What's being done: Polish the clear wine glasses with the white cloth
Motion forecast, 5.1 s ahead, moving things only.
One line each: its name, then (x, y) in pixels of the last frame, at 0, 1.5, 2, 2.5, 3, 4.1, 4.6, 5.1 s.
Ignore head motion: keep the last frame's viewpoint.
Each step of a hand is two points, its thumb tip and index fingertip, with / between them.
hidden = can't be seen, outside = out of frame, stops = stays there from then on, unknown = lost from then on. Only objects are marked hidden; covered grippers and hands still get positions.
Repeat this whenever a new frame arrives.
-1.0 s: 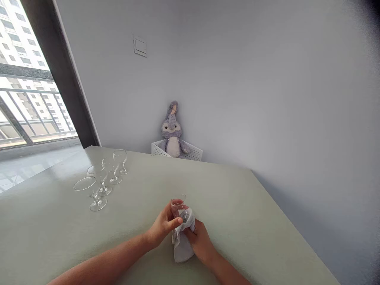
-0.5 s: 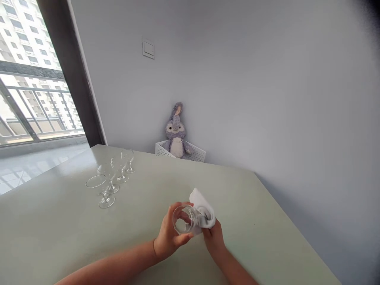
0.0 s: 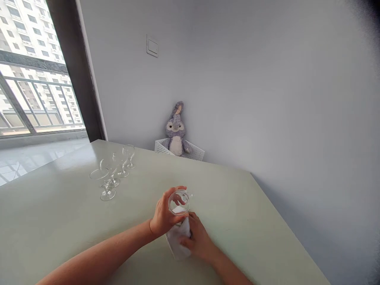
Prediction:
white cloth: (179, 236) (173, 240) (164, 229) (180, 197) (202, 200) (192, 241) (185, 233) (210, 195)
clear wine glass: (179, 202) (247, 188) stops
clear wine glass: (128, 155) (128, 155) (130, 156) (159, 163) (184, 177) (189, 214) (189, 218) (182, 199)
left hand: (188, 214)/(178, 190) (145, 167)/(132, 162) (140, 159)/(126, 158) (159, 169)/(159, 168) (177, 179)/(179, 177) (181, 222)/(182, 222) (179, 223)/(166, 223) (180, 200)/(175, 210)
right hand: (179, 240)/(177, 222) (239, 202)/(240, 202) (151, 255)/(160, 234) (192, 192)/(188, 199) (208, 185)/(203, 181) (194, 227)/(194, 229) (188, 236)/(188, 241) (209, 209)/(204, 194)

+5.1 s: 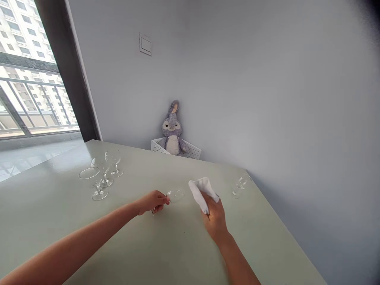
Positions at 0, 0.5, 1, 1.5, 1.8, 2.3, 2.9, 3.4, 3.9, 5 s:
white cloth: (202, 192) (196, 208) (193, 220) (192, 227) (189, 205) (189, 220) (175, 251) (175, 240) (176, 240) (184, 218)
clear wine glass: (173, 197) (192, 215) (198, 193) (185, 199) (179, 195) (195, 218) (188, 202) (223, 184) (229, 183) (227, 182)
left hand: (172, 198)/(167, 208) (183, 219)/(184, 207) (190, 201)/(194, 189) (191, 196)/(188, 188) (182, 185)/(176, 183) (197, 225)/(197, 204) (195, 209)/(190, 187) (187, 213)/(191, 201) (188, 214)/(191, 197) unknown
right hand: (201, 206)/(195, 192) (199, 195)/(192, 201) (201, 201)/(188, 196) (186, 210)/(184, 215) (190, 214)/(186, 201) (188, 209)/(187, 209) (190, 207)/(190, 201) (219, 188)/(218, 189) (227, 189)/(228, 189) (192, 205)/(195, 194)

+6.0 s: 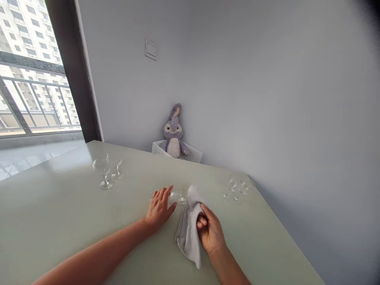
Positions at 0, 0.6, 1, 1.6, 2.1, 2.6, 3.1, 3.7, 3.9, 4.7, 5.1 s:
white cloth: (190, 226) (183, 226) (183, 238) (186, 228) (185, 226) (201, 198) (198, 207) (181, 234) (182, 218) (186, 222) (183, 240)
clear wine glass: (176, 197) (176, 202) (183, 210) (187, 210) (178, 220) (180, 195) (196, 214) (185, 206) (178, 201) (176, 195) (185, 213)
left hand: (173, 201)/(174, 187) (177, 207)/(176, 192) (177, 210)/(186, 202) (185, 213)/(186, 204) (179, 217)/(174, 228) (175, 199)/(178, 200) (185, 222)/(191, 204) (185, 205)/(188, 195) (184, 200)/(181, 190) (180, 202)/(171, 183) (187, 222)/(181, 196)
right hand: (202, 205)/(204, 212) (180, 225)/(180, 211) (184, 216)/(180, 220) (190, 214)/(187, 219) (183, 235)/(183, 236) (203, 212)/(199, 195) (209, 202)/(194, 202) (187, 213)/(180, 220) (182, 217)/(181, 216) (191, 211)/(192, 209) (189, 216)/(187, 211)

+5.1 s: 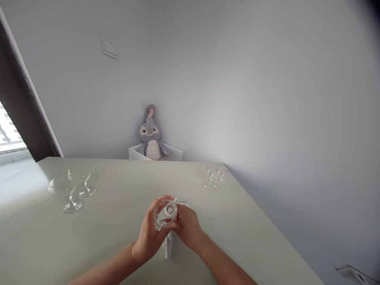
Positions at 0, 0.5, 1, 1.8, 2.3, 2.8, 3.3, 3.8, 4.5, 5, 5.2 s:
white cloth: (169, 240) (187, 234) (186, 240) (173, 244) (176, 231) (163, 227) (167, 232) (168, 228) (169, 204) (182, 197) (183, 197)
clear wine glass: (166, 213) (197, 180) stops
clear wine glass: (64, 194) (64, 194) (64, 194) (64, 194) (120, 194) (164, 212) (168, 215) (170, 210) (166, 207) (179, 206) (182, 197)
left hand: (170, 221)/(161, 198) (174, 245)/(189, 238) (179, 248)/(186, 234) (77, 191)/(48, 198) (125, 203)/(118, 192) (159, 212)/(164, 200) (163, 220)/(155, 225) (164, 215)/(163, 211) (157, 211)/(154, 220) (170, 214)/(174, 200) (172, 206)/(175, 192)
right hand: (173, 215)/(171, 211) (194, 187)/(192, 190) (198, 188)/(198, 192) (188, 226)/(195, 228) (183, 201)/(185, 204) (159, 224)/(157, 221) (168, 234)/(166, 233) (170, 223)/(167, 224) (170, 225)/(161, 213) (191, 193)/(184, 195) (192, 194)/(180, 191)

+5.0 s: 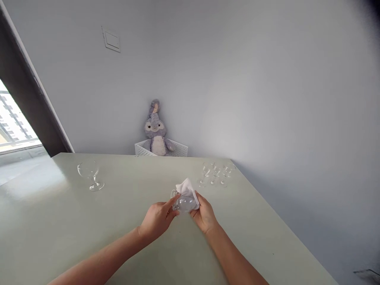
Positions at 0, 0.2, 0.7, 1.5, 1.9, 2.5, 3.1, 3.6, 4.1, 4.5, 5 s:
white cloth: (187, 194) (188, 193) (177, 217) (179, 212) (174, 227) (171, 239) (171, 239) (171, 239) (171, 239) (164, 234) (180, 212)
clear wine glass: (185, 203) (187, 194) (177, 196) (167, 198) (161, 191) (189, 203) (228, 179) (212, 181) (209, 185) stops
clear wine glass: (91, 177) (91, 177) (91, 177) (91, 177) (91, 177) (91, 177) (91, 177) (91, 177) (91, 177) (90, 174) (114, 175)
left hand: (175, 211)/(179, 197) (177, 202)/(180, 188) (180, 205)/(178, 190) (174, 198)/(166, 187) (172, 195)/(163, 183) (185, 218)/(183, 192) (126, 194)/(124, 189) (120, 196)/(117, 190) (94, 185)/(77, 187) (109, 174)/(85, 175) (122, 178)/(117, 175)
right hand: (196, 190)/(190, 191) (198, 191)/(185, 188) (177, 209)/(174, 210) (179, 207)/(180, 201) (181, 203)/(178, 210) (188, 206)/(185, 207) (225, 189)/(224, 193) (208, 190)/(207, 196) (201, 203)/(202, 207) (166, 252)/(159, 247) (187, 204)/(184, 212)

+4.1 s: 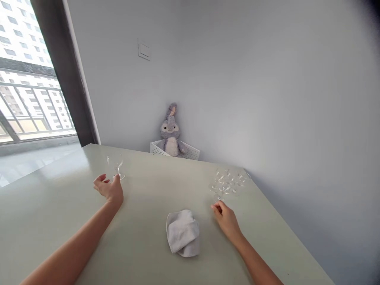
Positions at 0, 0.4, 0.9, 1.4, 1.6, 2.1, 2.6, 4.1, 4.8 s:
white cloth: (183, 233) (177, 229) (194, 211) (210, 225) (196, 220) (190, 219) (193, 238) (224, 217) (196, 227)
clear wine glass: (116, 168) (116, 164) (136, 168) (181, 188) (185, 198) (192, 209) (189, 224) (194, 221) (193, 222)
left hand: (119, 174)/(106, 174) (131, 167)/(111, 165) (143, 171)/(137, 168) (178, 196)/(175, 180) (184, 207)/(181, 188) (187, 216)/(189, 197) (187, 220)/(184, 236) (192, 225)/(193, 228) (186, 230)/(184, 231)
right hand: (214, 206)/(213, 210) (179, 245)/(172, 240) (202, 204)/(198, 212) (225, 198)/(214, 196) (213, 201)/(201, 196) (188, 225)/(181, 216) (193, 248)/(191, 240) (235, 237)/(218, 221) (193, 211)/(195, 220)

